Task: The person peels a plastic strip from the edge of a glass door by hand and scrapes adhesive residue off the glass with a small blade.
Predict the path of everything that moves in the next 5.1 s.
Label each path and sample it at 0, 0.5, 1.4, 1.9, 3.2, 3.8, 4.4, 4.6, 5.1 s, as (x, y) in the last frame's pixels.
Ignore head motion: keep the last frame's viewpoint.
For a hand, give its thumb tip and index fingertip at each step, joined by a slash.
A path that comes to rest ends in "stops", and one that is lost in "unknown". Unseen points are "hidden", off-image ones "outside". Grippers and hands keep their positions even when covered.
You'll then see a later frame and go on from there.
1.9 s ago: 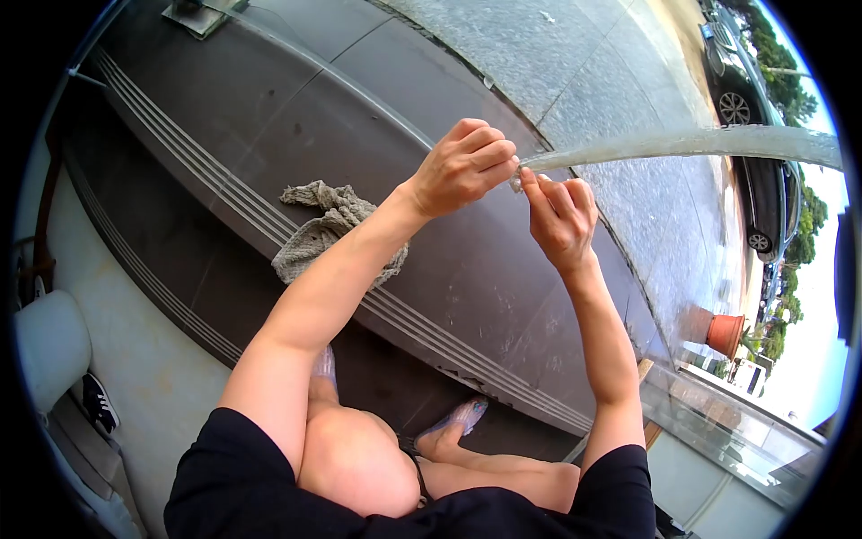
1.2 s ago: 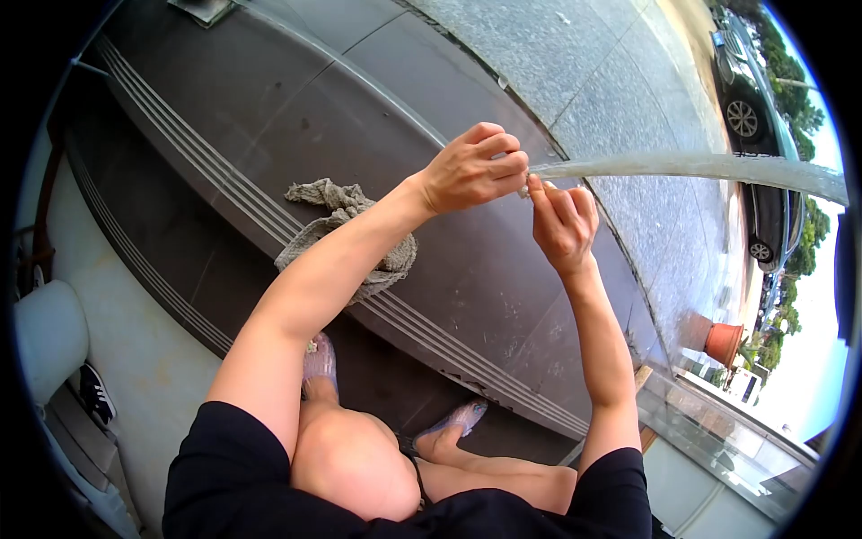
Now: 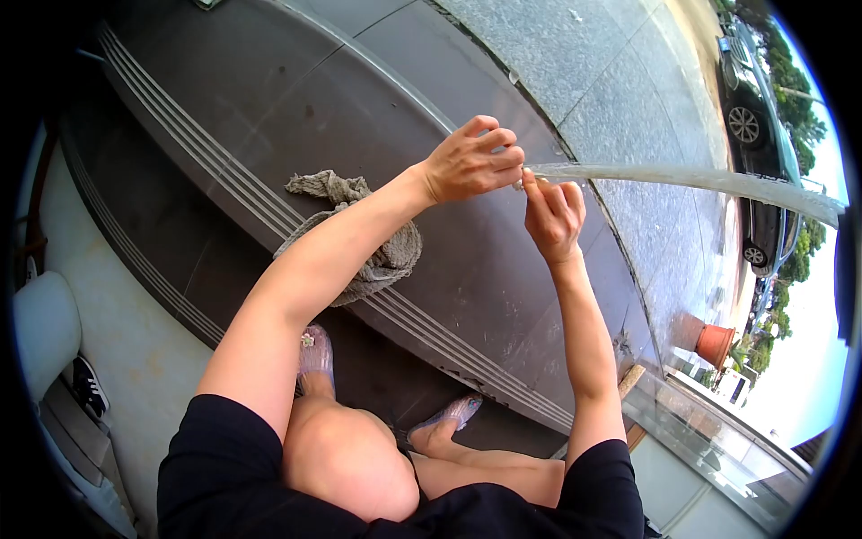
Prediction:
small metal blade: hidden hidden (588, 197) hidden hidden hidden (588, 214) (602, 205) (558, 195)
crumpled white plastic strip: (519, 185) (515, 184) (583, 210) (536, 204) (496, 190) (495, 190) (589, 221) (600, 212) (558, 201)
left hand: (511, 171)/(507, 170) (504, 170)/(507, 167) (573, 182)/(576, 189) (532, 187)/(522, 188) (484, 178)/(488, 177) (486, 177)/(487, 178) (576, 208)/(587, 213) (589, 205)/(597, 211) (541, 193)/(549, 199)
right hand: (535, 187)/(526, 170) (530, 187)/(521, 168) (598, 216)/(592, 198) (551, 205)/(544, 191) (509, 189)/(504, 180) (508, 193)/(501, 181) (598, 223)/(602, 216) (612, 212)/(615, 213) (569, 200)/(570, 202)

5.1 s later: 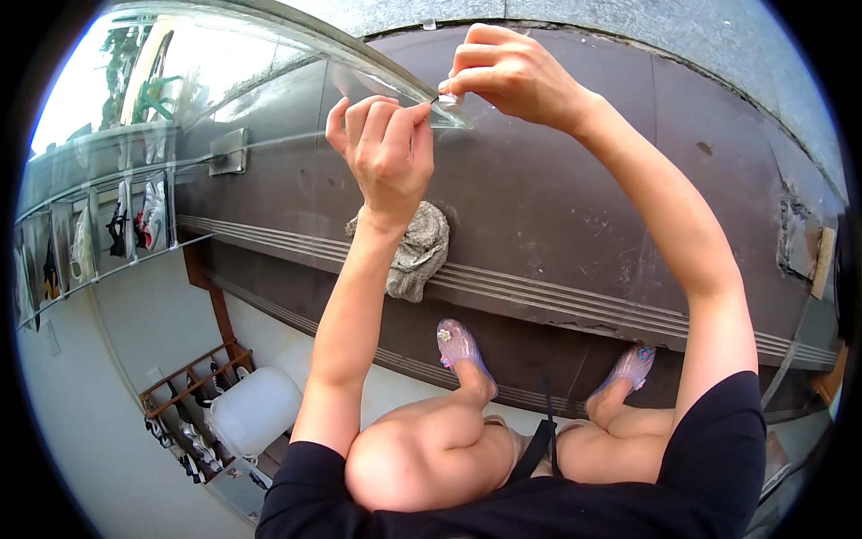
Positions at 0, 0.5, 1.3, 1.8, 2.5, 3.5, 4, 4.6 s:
small metal blade: (440, 98) (465, 122) (470, 126) (464, 126) (455, 127) (462, 129) (463, 118) (479, 130)
crumpled white plastic strip: (448, 101) (469, 128) (473, 134) (464, 124) (460, 138) (464, 137) (468, 130) (483, 140)
left hand: (423, 114)/(424, 114) (449, 131)/(454, 132) (451, 129)/(454, 126) (413, 122)/(408, 117) (420, 147)/(434, 149) (422, 160)/(434, 157) stops
right hand: (469, 87)/(455, 91) (482, 123)/(478, 123) (492, 129)/(489, 128) (493, 122)/(463, 111) (489, 132)/(448, 127) (488, 131)/(457, 127) (494, 128)/(455, 120) (510, 132)/(475, 129)

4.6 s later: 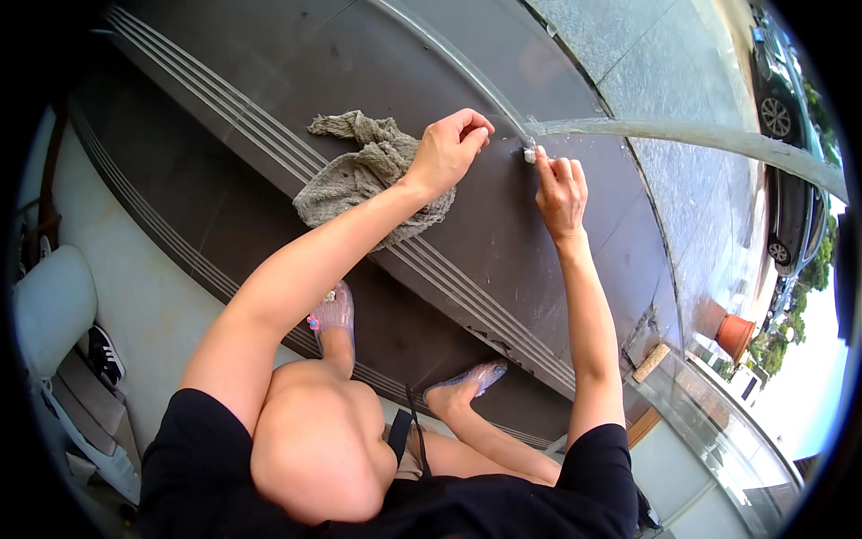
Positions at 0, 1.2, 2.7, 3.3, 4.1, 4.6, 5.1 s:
small metal blade: (533, 146) (647, 293) (673, 270) (653, 291) (663, 307) (678, 299) (682, 288)
crumpled white plastic strip: (529, 155) (661, 291) (702, 265) (698, 211) hidden hidden hidden
left hand: (486, 128)/(490, 131) (664, 305)/(668, 293) (696, 276)/(701, 252) (701, 215)/(696, 204) (697, 170)/(695, 169) (715, 205)/(710, 201) (679, 289)/(672, 284)
right hand: (552, 169)/(538, 145) (645, 305)/(651, 282) (670, 289)/(694, 264) (651, 308)/(662, 281) (657, 322)/(666, 300) (674, 311)/(683, 293) (670, 301)/(687, 291)

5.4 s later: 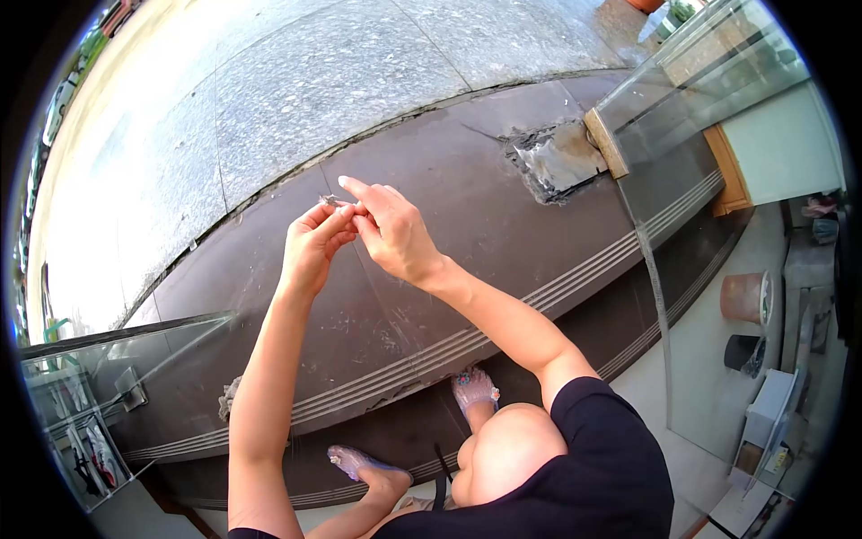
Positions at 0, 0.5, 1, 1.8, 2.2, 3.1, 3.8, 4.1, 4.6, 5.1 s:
glass door: (94, 375) (94, 375) (94, 375) (94, 375) (94, 375) (94, 375) (94, 375) (94, 375) (88, 361) (120, 362)
small metal blade: (337, 202) (394, 188) (393, 198) (242, 349) (213, 374) (199, 329) (192, 350) (195, 383) hidden hidden
grey cleaning rag: (230, 399) (230, 399) (230, 399) (225, 422) (200, 462) (173, 489) (153, 454) stops
left hand: (344, 207)/(351, 210) (189, 117)/(155, 124) (318, 223)/(320, 239) (257, 432)/(256, 417) (217, 480)/(213, 471) (156, 494)/(150, 486) (197, 483)/(192, 470) (166, 467)/(164, 461) outside/(178, 533) outside
right hand: (361, 213)/(345, 180) (409, 206)/(403, 183) (403, 212)/(397, 195) (252, 345)/(237, 342) (217, 376)/(210, 373) (197, 329)/(192, 331) (194, 348)/(189, 351) (196, 380)/(192, 384) (249, 439)/(240, 434) (281, 528)/(278, 525)

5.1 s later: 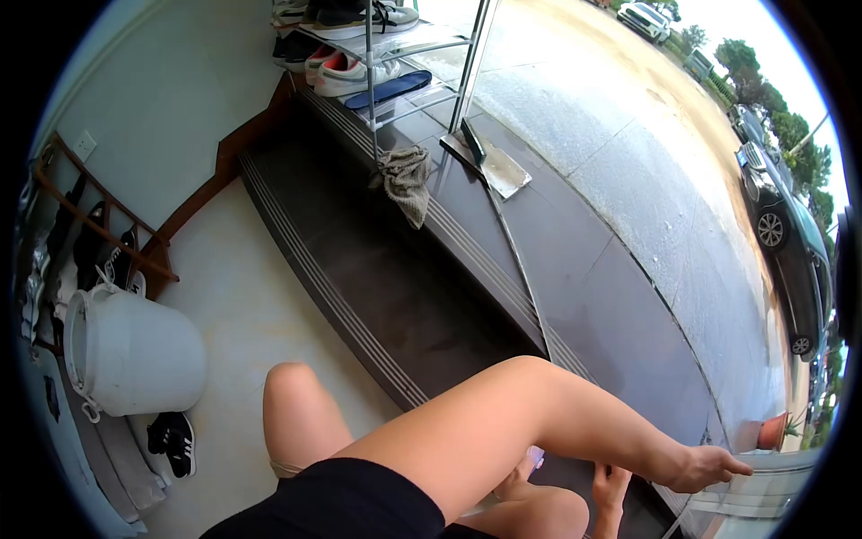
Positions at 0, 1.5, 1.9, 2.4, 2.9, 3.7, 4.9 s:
glass door: (646, 243) (644, 221) (395, 99) (218, 242) (229, 275) (231, 294) (198, 198)
small metal blade: hidden hidden (490, 444) (413, 465) (405, 457) (434, 441) (446, 407)
left hand: (696, 488)/(726, 480) outside outside outside (192, 472)/(186, 455) (180, 362)/(116, 351) (110, 194)/(89, 172)
right hand: (599, 460)/(600, 455) (557, 418)/(557, 411) (481, 455)/(485, 454) (415, 472)/(416, 470) (409, 464)/(410, 463) (438, 452)/(435, 445) (447, 419)/(446, 412)

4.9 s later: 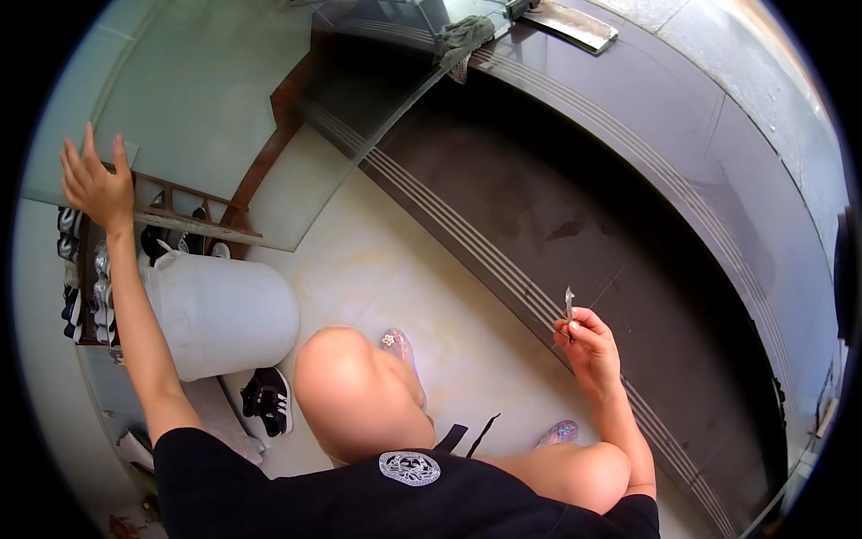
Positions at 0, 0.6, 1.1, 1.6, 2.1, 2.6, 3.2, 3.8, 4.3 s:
glass door: (215, 108) (212, 133) (255, 112) (277, 111) (277, 114) (275, 114) (270, 113) (248, 98) (254, 119)
small metal blade: (568, 306) (453, 132) (460, 86) (461, 76) (461, 75) (453, 82) (446, 89) (409, 124) (442, 84)
left hand: (117, 133)/(91, 122) (84, 217)/(70, 221) (141, 225)/(147, 214) (141, 227)/(159, 229) (138, 236)/(155, 234) (140, 232)/(158, 230) (140, 237)/(160, 232) (148, 238)/(167, 234) (146, 233)/(167, 223)
right hand: (571, 324)/(569, 314) (459, 142)/(457, 138) (457, 90)/(459, 86) (458, 84)/(461, 78) (459, 82)/(463, 73) (452, 89)/(454, 82) (443, 98)/(445, 92) (416, 134)/(417, 127) (442, 91)/(445, 85)

